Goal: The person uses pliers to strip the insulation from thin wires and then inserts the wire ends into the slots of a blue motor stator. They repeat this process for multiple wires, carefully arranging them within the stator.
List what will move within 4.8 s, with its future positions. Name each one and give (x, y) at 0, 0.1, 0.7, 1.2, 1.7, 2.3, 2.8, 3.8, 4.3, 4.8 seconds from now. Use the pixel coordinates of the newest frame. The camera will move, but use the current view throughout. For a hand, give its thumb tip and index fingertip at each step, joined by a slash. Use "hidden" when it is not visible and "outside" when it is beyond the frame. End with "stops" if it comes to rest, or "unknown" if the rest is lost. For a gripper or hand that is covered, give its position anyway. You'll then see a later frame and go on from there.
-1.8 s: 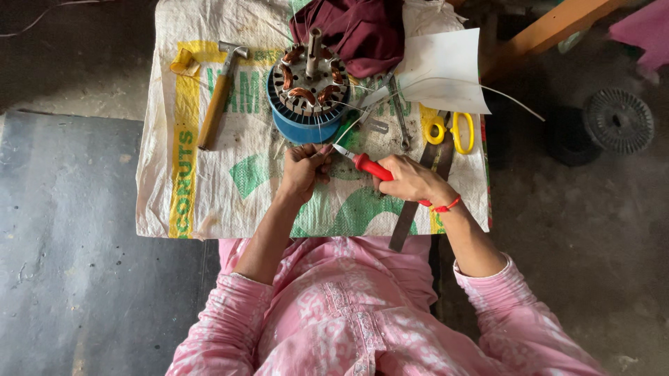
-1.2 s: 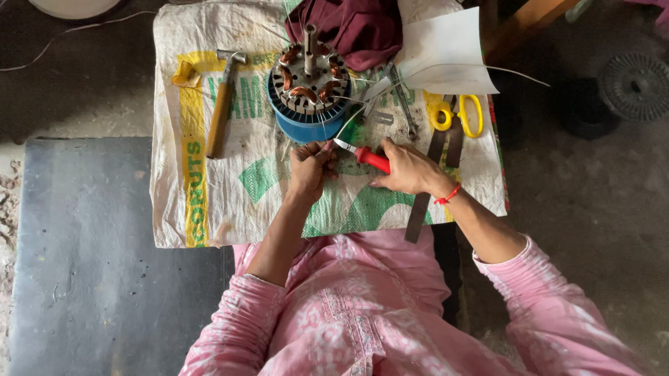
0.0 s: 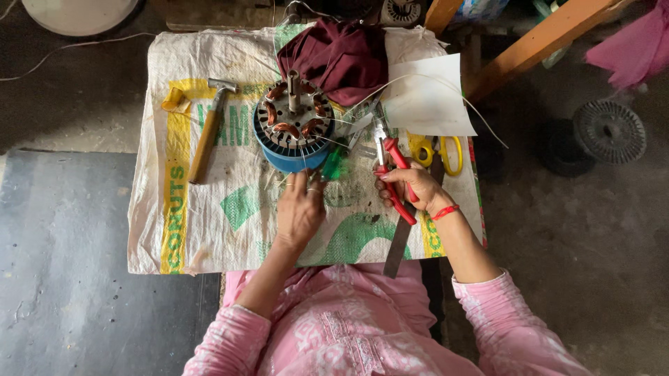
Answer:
red-handled pliers: (392, 165) (390, 167) (395, 165) (374, 202) (374, 197) (370, 197) (369, 193) (382, 179) (388, 177) (410, 163)
long white insulated wire: (426, 75) (426, 75) (426, 83) (416, 105) (403, 104) (405, 112) (402, 115) (401, 98) (401, 98) (409, 88)
left hand: (313, 183)/(322, 169) (340, 172)/(336, 158) (348, 153)/(343, 158) (322, 178)/(328, 166) (318, 173)/(316, 159) (320, 172)/(315, 161) (320, 172)/(316, 159) (272, 171)/(273, 152) (312, 191)/(315, 181) (383, 104)/(396, 80)
right hand: (385, 177)/(379, 171) (385, 178)/(381, 172) (388, 177)/(382, 171) (378, 219)/(379, 199) (377, 217)/(375, 218) (376, 214)/(373, 213) (367, 210)/(376, 184) (372, 190)/(375, 189) (378, 181)/(368, 186) (400, 170)/(391, 160)

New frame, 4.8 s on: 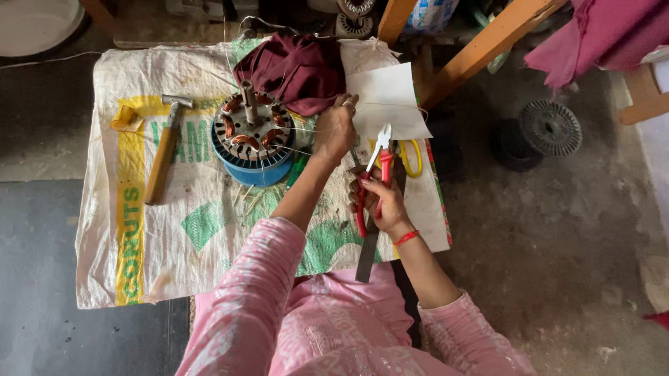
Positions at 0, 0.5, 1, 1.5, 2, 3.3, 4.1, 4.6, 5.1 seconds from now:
red-handled pliers: (375, 174) (377, 171) (354, 190) (329, 219) (322, 221) (326, 216) (324, 212) (330, 174) (314, 179)
long white insulated wire: (368, 102) (365, 107) (318, 111) (323, 118) (327, 119) (349, 131) (355, 100) stops
short white wire sleeve piece: hidden hidden hidden hidden hidden hidden hidden (291, 212) (242, 234)
left hand: (346, 119)/(357, 95) (347, 116)/(351, 115) (281, 191)/(281, 193) (282, 199)/(283, 195) (289, 202)/(290, 197) (292, 205)/(294, 197) (291, 205)/(294, 198) (294, 213)/(295, 211) (246, 240)/(240, 241)
right hand: (366, 181)/(357, 173) (366, 183)/(355, 173) (353, 194)/(343, 181) (347, 226)/(348, 198) (350, 227)/(347, 224) (349, 223)/(351, 212) (339, 224)/(344, 205) (335, 188)/(358, 162) (306, 179)/(306, 170)

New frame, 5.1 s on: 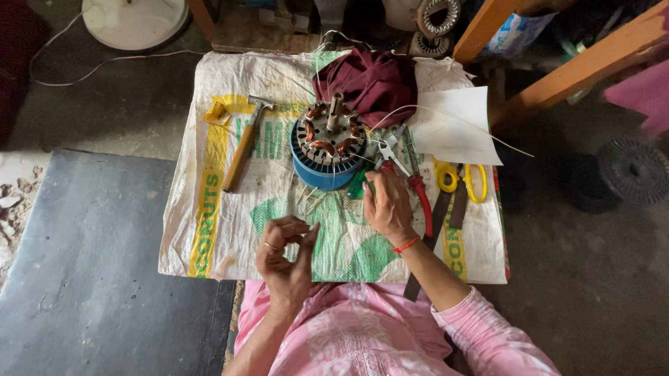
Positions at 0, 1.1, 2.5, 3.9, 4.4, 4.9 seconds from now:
short white wire sleeve piece: (311, 227) (289, 201) (296, 178) (319, 173) stops
left hand: (314, 233)/(309, 233) (287, 208)/(281, 203) (277, 177)/(282, 181) (308, 173)/(309, 178) stops
right hand: (366, 184)/(367, 176) (359, 195)/(358, 190) (312, 183)/(313, 174) (326, 185)/(326, 182) stops

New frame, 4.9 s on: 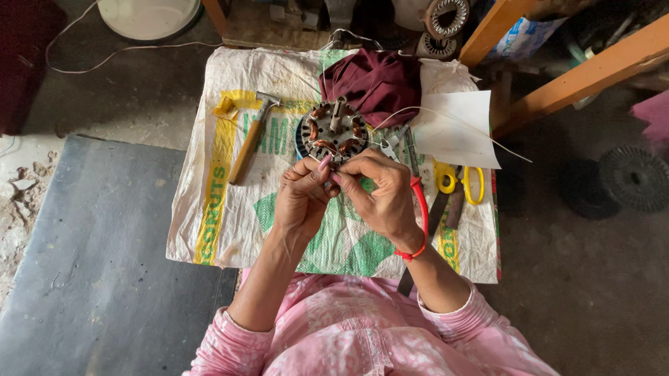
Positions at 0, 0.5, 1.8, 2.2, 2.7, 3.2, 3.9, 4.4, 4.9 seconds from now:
short white wire sleeve piece: (330, 166) (331, 166) (327, 169) (326, 168) (326, 167) (327, 165) (330, 163) (327, 168) (311, 163)
left hand: (322, 167)/(321, 170) (322, 168)/(322, 170) (318, 166)/(320, 166) (315, 166)/(319, 168) (314, 165)/(318, 166) (317, 165)/(318, 168) (319, 164)/(322, 167) (321, 169)/(318, 172) (301, 162)/(299, 166)
right hand: (337, 174)/(339, 172) (337, 174)/(339, 171) (335, 174)/(343, 170) (337, 173)/(338, 167) (338, 174)/(340, 169) (341, 174)/(341, 169) (340, 172)/(341, 166) (326, 175)/(334, 164) (316, 178)/(321, 170)

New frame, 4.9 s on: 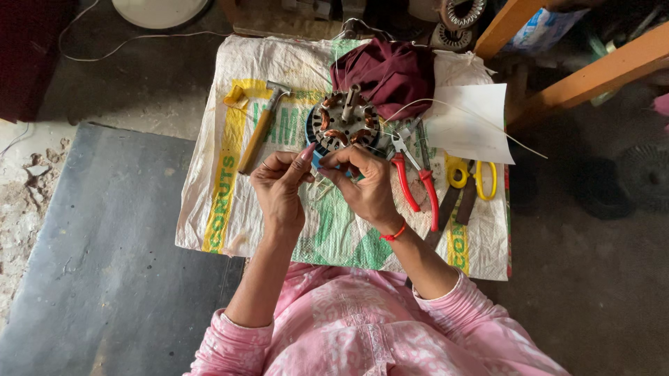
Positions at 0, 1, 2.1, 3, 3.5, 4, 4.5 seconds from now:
short white wire sleeve piece: (316, 157) (321, 160) (324, 157) (327, 166) (324, 141) (319, 123) (316, 120)
left hand: (306, 155)/(304, 159) (317, 161)/(314, 166) (321, 160)/(317, 164) (326, 155)/(326, 151) (328, 133)/(321, 129) (325, 135)/(322, 123) (326, 129)/(322, 127)
right hand: (321, 171)/(326, 164) (324, 166)/(320, 161) (328, 164)/(326, 156) (336, 179)/(341, 175) (336, 154)/(341, 152) (325, 117)/(329, 121) (317, 120)/(321, 121)

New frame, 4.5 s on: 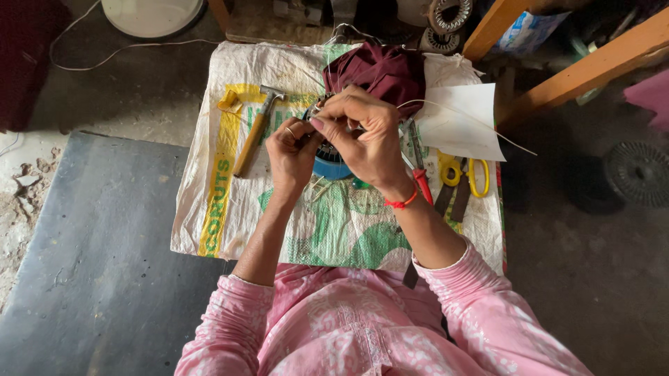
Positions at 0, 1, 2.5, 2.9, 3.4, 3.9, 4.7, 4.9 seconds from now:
short white wire sleeve piece: hidden hidden (310, 181) (318, 181) (314, 176) (314, 160) stops
left hand: (323, 130)/(319, 128) (301, 183)/(296, 180) (316, 187)/(311, 178) (316, 185)/(314, 179) (310, 178)/(309, 181) (308, 163)/(312, 160) (299, 161)/(300, 162) (303, 160)/(305, 160)
right hand: (315, 119)/(319, 121) (326, 135)/(332, 101) (359, 186)/(358, 177) (356, 183)/(359, 170) (335, 162)/(336, 154) (329, 162)/(330, 156) (319, 163)/(320, 156) (321, 163)/(322, 157)

